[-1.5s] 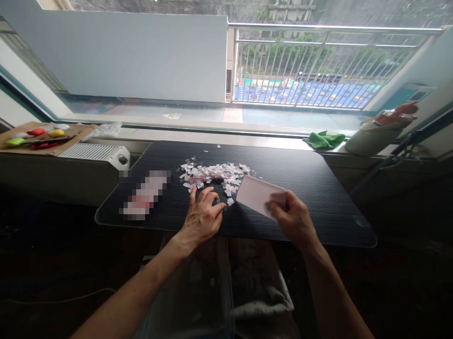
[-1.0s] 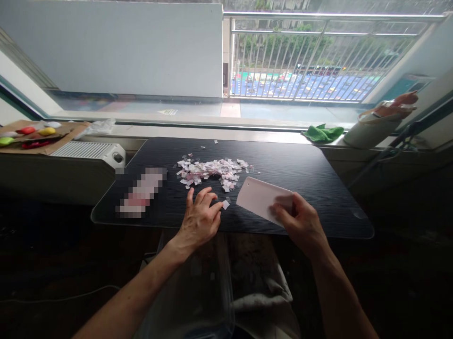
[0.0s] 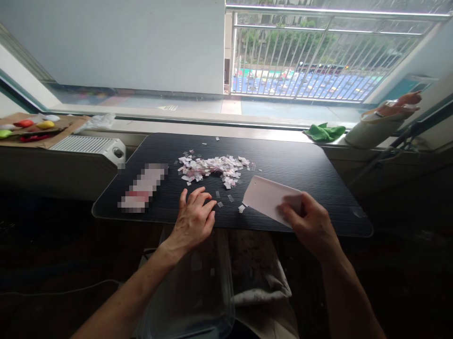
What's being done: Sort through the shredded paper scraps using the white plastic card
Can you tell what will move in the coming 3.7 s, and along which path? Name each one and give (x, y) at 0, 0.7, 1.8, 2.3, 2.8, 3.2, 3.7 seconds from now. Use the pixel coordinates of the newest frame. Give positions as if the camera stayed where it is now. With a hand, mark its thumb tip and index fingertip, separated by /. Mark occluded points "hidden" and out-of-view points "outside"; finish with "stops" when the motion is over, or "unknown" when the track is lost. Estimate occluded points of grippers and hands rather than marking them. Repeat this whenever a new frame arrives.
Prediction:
white plastic card: (273, 201) (236, 196) (241, 201) (260, 210) (272, 208) (249, 208) (232, 216)
left hand: (212, 211)/(218, 205) (193, 200)/(200, 196) stops
right hand: (280, 204)/(284, 206) (244, 200)/(248, 200) (245, 209)/(250, 207) (262, 217)/(267, 215) (272, 216)/(280, 215) (253, 213)/(258, 213) (241, 217)/(244, 217)

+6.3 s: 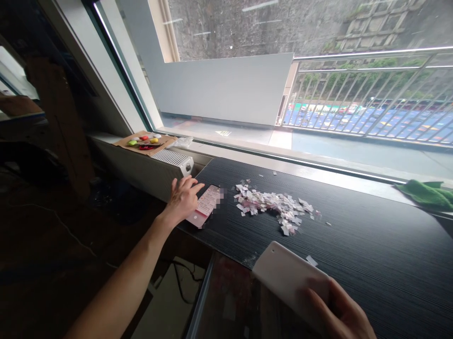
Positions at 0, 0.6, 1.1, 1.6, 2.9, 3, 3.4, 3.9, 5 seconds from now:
white plastic card: (294, 283) (294, 282) (358, 289) (360, 273) (366, 304) (355, 272) (319, 243) (313, 256) (326, 258)
left hand: (193, 194)/(205, 187) (179, 226)/(196, 217) (209, 230)/(224, 223) (260, 245)/(271, 246) (261, 246)/(268, 245) (260, 245)/(268, 244) (257, 239)/(266, 238) (259, 242)/(267, 241) (267, 263)/(278, 263)
right hand: (306, 287)/(299, 282) (307, 284)/(301, 279) (376, 297)/(376, 292) (378, 286)/(378, 284) (386, 310)/(387, 308) (377, 285)/(375, 280) (332, 252)/(331, 249) (333, 266)/(331, 261) (341, 270)/(344, 270)

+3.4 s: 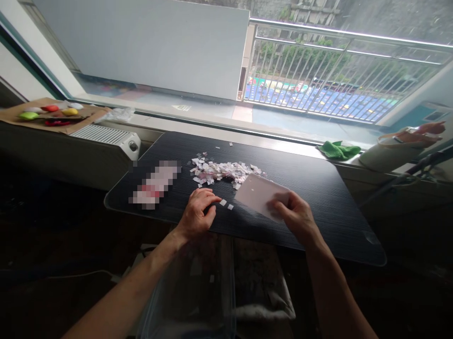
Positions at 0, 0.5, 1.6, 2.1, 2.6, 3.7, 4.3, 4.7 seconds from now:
white plastic card: (262, 197) (257, 207) (266, 206) (258, 211) (267, 202) (276, 214) (276, 217) (282, 232)
left hand: (212, 205)/(221, 203) (215, 207)/(222, 205) (222, 223)/(231, 220) (221, 224)/(230, 221) (218, 213)/(223, 211) (214, 207)/(219, 206) stops
right hand: (270, 201)/(270, 199) (270, 210)/(270, 208) (275, 212)/(278, 211) (267, 216)/(270, 216) (272, 208)/(276, 208) (286, 219)/(289, 219) (287, 221)/(290, 219) (293, 232)/(295, 233)

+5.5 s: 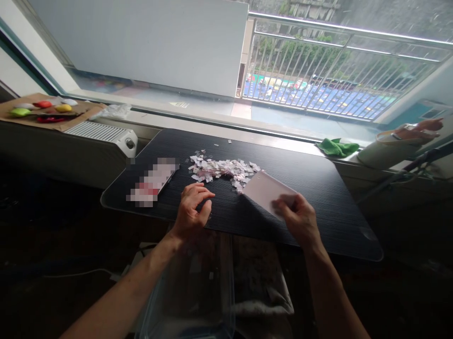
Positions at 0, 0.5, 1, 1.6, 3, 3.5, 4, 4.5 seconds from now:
white plastic card: (270, 194) (253, 210) (260, 201) (250, 202) (248, 207) (231, 208) (222, 205) (242, 213)
left hand: (208, 199)/(214, 198) (207, 198)/(213, 197) (207, 199)/(213, 197) (215, 206)/(221, 205) (193, 196)/(199, 192) (190, 193)/(198, 192) stops
right hand: (272, 202)/(276, 202) (267, 212)/(269, 212) (266, 208)/(268, 209) (259, 209)/(262, 209) (252, 213)/(256, 214) (241, 211)/(241, 211) (233, 210)/(236, 209) (251, 219)/(253, 217)

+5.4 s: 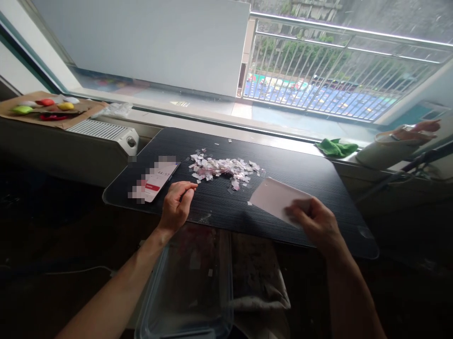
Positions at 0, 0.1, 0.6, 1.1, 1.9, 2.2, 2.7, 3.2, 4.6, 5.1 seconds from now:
white plastic card: (280, 202) (279, 199) (276, 209) (281, 219) (262, 195) (260, 198) (252, 203) (261, 210) (263, 216) (278, 217)
small white paper scrap: hidden hidden hidden hidden hidden (224, 209) (223, 208) (235, 214) stops
left hand: (190, 189)/(198, 189) (191, 189)/(198, 188) (192, 189)/(197, 188) (191, 189)/(197, 188) (192, 189)/(198, 188) (193, 190)/(199, 189) (194, 191)/(199, 189) (198, 195)/(203, 193) (218, 215)/(225, 212) (221, 216)/(228, 212)
right hand: (288, 206)/(290, 204) (287, 204)/(290, 203) (287, 210)/(287, 209) (293, 221)/(293, 219) (271, 199)/(273, 199) (270, 202)/(271, 201) (261, 207)/(263, 207) (269, 212)/(271, 214) (272, 220)/(276, 224) (285, 222)/(288, 224)

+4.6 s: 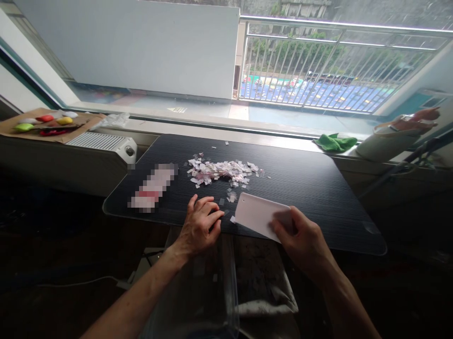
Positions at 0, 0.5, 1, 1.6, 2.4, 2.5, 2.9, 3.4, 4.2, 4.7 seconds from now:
white plastic card: (263, 218) (279, 218) (283, 220) (294, 224) (289, 222) (287, 221) (286, 219) (252, 227) (246, 219) (276, 216)
small white paper scrap: (233, 219) (233, 219) (233, 219) (246, 232) (248, 220) (248, 219) (249, 215) hidden hidden (249, 223)
left hand: (218, 220)/(225, 216) (221, 220)/(229, 216) (227, 221)/(235, 216) (237, 233)/(242, 231) (234, 209)/(234, 214) (233, 209)/(236, 213) (239, 213)/(240, 214) (200, 196)/(204, 195) (197, 194)/(203, 193) (197, 194)/(202, 193)
right hand: (272, 221)/(277, 225) (286, 222)/(290, 225) (293, 224)/(296, 226) (304, 227)/(305, 228) (300, 226)/(301, 228) (298, 226)/(299, 228) (297, 224)/(297, 225) (266, 230)/(266, 230) (254, 222)/(257, 224) (288, 220)/(291, 221)

